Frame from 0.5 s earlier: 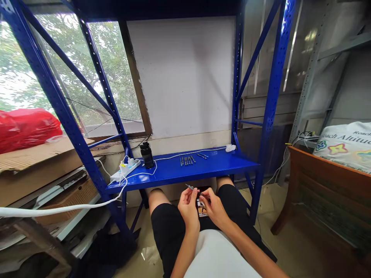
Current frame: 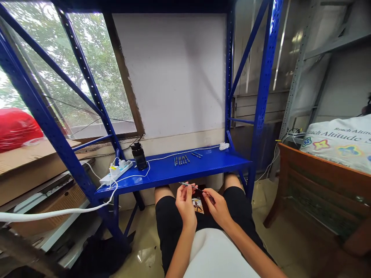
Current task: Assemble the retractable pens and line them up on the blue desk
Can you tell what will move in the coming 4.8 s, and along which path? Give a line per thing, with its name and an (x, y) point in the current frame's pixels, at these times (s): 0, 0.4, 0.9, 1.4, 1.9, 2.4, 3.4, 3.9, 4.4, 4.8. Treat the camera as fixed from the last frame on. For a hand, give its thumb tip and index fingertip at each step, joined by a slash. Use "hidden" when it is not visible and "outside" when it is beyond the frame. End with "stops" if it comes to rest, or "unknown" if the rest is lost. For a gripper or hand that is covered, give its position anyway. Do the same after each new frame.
grey and black retractable pen: (193, 188) (195, 189) (197, 188) (185, 190) (196, 191) (198, 192) (199, 193) (199, 194) (196, 193) (195, 194)
left hand: (190, 186)/(188, 184) (190, 186)/(188, 183) (197, 189)/(195, 186) (183, 190)/(178, 188) (199, 193)/(197, 190) (202, 194)/(201, 192) (200, 193)/(198, 184) (197, 192)/(195, 188) (195, 192)/(194, 188) (193, 192)/(192, 188)
right hand: (204, 195)/(201, 194) (205, 195)/(202, 193) (204, 195)/(201, 193) (199, 196)/(198, 195) (200, 197)/(200, 197) (202, 197)/(200, 196) (203, 197)/(200, 196) (202, 198)/(200, 197) stops

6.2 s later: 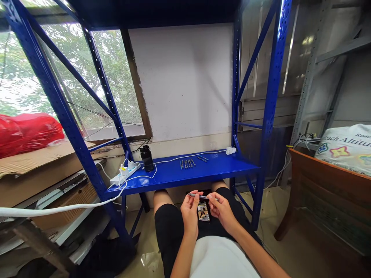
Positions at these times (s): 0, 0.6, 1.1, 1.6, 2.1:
grey and black retractable pen: (201, 196) (208, 152) (209, 151) (212, 153) (212, 166)
left hand: (198, 195)/(197, 192) (186, 197)/(190, 197) (187, 202)/(192, 205) (187, 204)/(193, 208) (203, 204)/(208, 210)
right hand: (210, 195)/(209, 200) (211, 146)/(210, 155) (217, 143)/(211, 154) (220, 148)/(216, 155) (219, 155)/(214, 161)

